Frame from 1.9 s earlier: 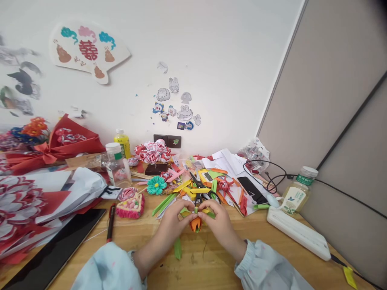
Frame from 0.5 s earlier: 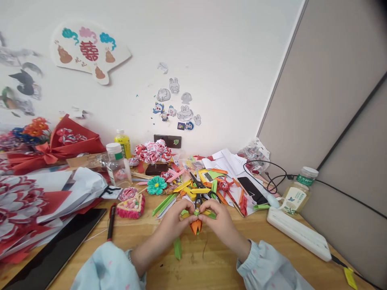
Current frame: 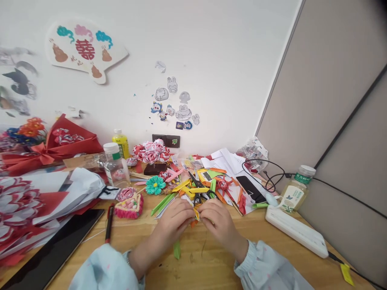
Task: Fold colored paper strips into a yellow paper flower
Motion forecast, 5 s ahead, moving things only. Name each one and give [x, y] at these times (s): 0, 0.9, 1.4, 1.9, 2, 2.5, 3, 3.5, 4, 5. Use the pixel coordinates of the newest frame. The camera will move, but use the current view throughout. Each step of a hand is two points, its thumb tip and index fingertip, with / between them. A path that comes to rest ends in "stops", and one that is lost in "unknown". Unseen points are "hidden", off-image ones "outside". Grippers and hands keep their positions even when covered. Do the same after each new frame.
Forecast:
orange, yellow, green and white folded paper flower: [196, 218] [195, 239] [194, 238] [194, 234] [194, 232] [194, 238] stops
left hand: [194, 217]/[198, 221] [199, 228]/[191, 224] [200, 227]/[189, 223] [195, 221]/[192, 223] [196, 222]/[193, 221] [198, 232]/[192, 227] [198, 235]/[190, 228] [197, 235]/[189, 227] [198, 236]/[191, 230] [195, 230]/[191, 226]
right hand: [201, 216]/[197, 222] [192, 230]/[198, 223] [192, 229]/[199, 223] [196, 222]/[198, 223] [197, 221]/[198, 222] [193, 229]/[195, 223] [194, 229]/[196, 225] [195, 230]/[195, 227] [196, 230]/[195, 230] [196, 229]/[194, 226]

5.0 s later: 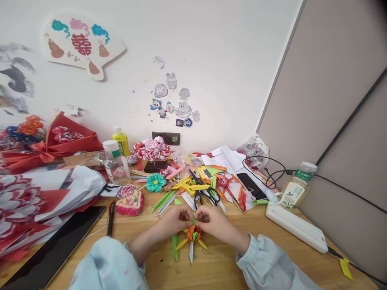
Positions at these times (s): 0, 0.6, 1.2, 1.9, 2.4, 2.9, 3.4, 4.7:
orange, yellow, green and white folded paper flower: [193, 232] [193, 227] [191, 225] [192, 224] [190, 219] [191, 215] [193, 212] [191, 210]
left hand: [195, 226]/[191, 222] [193, 207]/[192, 214] [197, 213]/[189, 216] [193, 207]/[189, 214] [192, 203]/[188, 209] [189, 201]/[190, 203] [190, 204]/[193, 205] [188, 196]/[188, 200]
right hand: [196, 225]/[194, 222] [196, 220]/[195, 218] [196, 220]/[190, 211] [204, 222]/[190, 218] [201, 216]/[189, 218] [203, 213]/[191, 213] [200, 213]/[193, 210] [197, 219]/[191, 204]

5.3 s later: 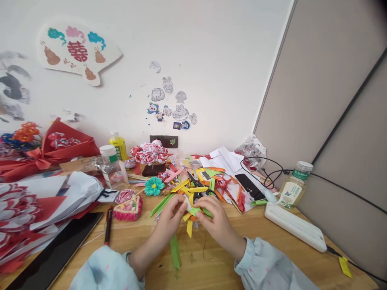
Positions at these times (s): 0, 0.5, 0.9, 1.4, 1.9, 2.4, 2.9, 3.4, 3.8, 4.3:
orange, yellow, green and white folded paper flower: [192, 213] [190, 221] [190, 226] [192, 219] [193, 216] [191, 217] [190, 218] [189, 215] [188, 213] [194, 215]
left hand: [188, 202]/[188, 206] [192, 208]/[191, 216] [194, 217]/[192, 220] [190, 204]/[193, 210] [197, 214]/[201, 209] [191, 204]/[191, 212] [192, 204]/[194, 212] [190, 201]/[193, 209] [191, 201]/[195, 209] [195, 207]/[199, 205]
right hand: [196, 212]/[193, 209] [194, 218]/[190, 219] [192, 220]/[190, 225] [198, 213]/[195, 215] [198, 214]/[193, 213] [197, 213]/[193, 217] [198, 213]/[195, 218] [200, 209]/[196, 214] [214, 193]/[209, 188] [199, 207]/[196, 207]

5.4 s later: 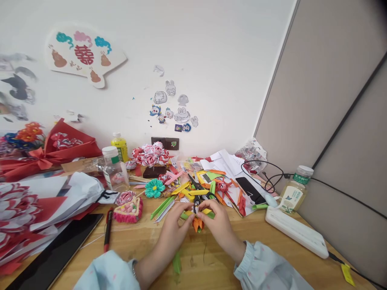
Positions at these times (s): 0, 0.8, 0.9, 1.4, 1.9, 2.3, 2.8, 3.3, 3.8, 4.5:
orange, yellow, green and white folded paper flower: [197, 218] [195, 226] [195, 224] [196, 223] [195, 228] [194, 229] [194, 237] [194, 236] [195, 245] [193, 239]
left hand: [194, 215]/[197, 209] [195, 221]/[195, 226] [194, 221]/[196, 225] [193, 223]/[199, 229] [196, 218]/[193, 224] [197, 217]/[193, 221] [196, 224]/[191, 225] [196, 229]/[192, 226] [196, 237]/[191, 231] [195, 225]/[194, 227]
right hand: [199, 212]/[199, 210] [195, 219]/[198, 219] [196, 219]/[199, 220] [200, 221]/[199, 224] [195, 220]/[199, 219] [195, 221]/[199, 218] [193, 226]/[198, 222] [195, 225]/[197, 225] [194, 236]/[195, 229] [194, 229]/[194, 228]

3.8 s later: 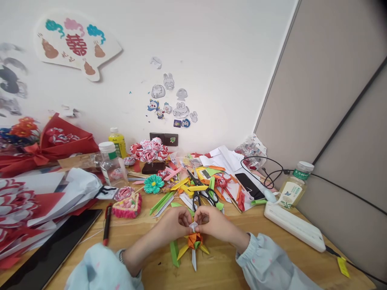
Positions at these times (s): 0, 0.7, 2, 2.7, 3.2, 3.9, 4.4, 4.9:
orange, yellow, green and white folded paper flower: [193, 239] [192, 234] [191, 222] [190, 203] [198, 205] [193, 218] stops
left hand: [195, 231]/[190, 226] [193, 221]/[193, 222] [194, 209]/[188, 215] [185, 199]/[182, 205] [189, 212]/[195, 211] [194, 212]/[195, 212] [194, 214]/[193, 214] [191, 215]/[194, 220]
right hand: [193, 231]/[194, 224] [193, 224]/[193, 223] [204, 218]/[186, 214] [194, 208]/[191, 212] [204, 196]/[202, 197] [198, 211]/[196, 205] [196, 212]/[197, 211] [197, 213]/[196, 214]

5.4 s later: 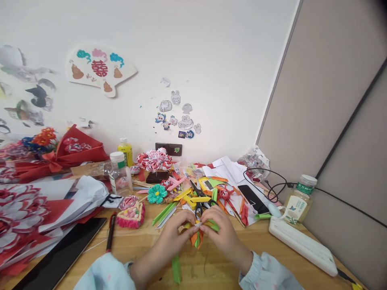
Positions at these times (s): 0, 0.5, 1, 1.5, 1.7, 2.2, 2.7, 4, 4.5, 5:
orange, yellow, green and white folded paper flower: [197, 234] [195, 248] [196, 245] [196, 244] [197, 245] [196, 247] [197, 245] [195, 243] [194, 240] [195, 231]
left hand: [198, 226]/[195, 229] [201, 235]/[194, 232] [201, 235]/[192, 231] [196, 235]/[193, 237] [193, 236]/[194, 238] [195, 238]/[194, 240] [197, 231]/[193, 233] [198, 227]/[191, 229] [197, 226]/[192, 226] [194, 217]/[195, 225]
right hand: [200, 225]/[202, 226] [196, 233]/[201, 230] [199, 232]/[200, 232] [199, 234]/[199, 232] [200, 234]/[199, 235] [200, 235]/[197, 237] [198, 233]/[196, 235] [203, 232]/[191, 239] [203, 230]/[190, 233] [198, 229]/[194, 226]

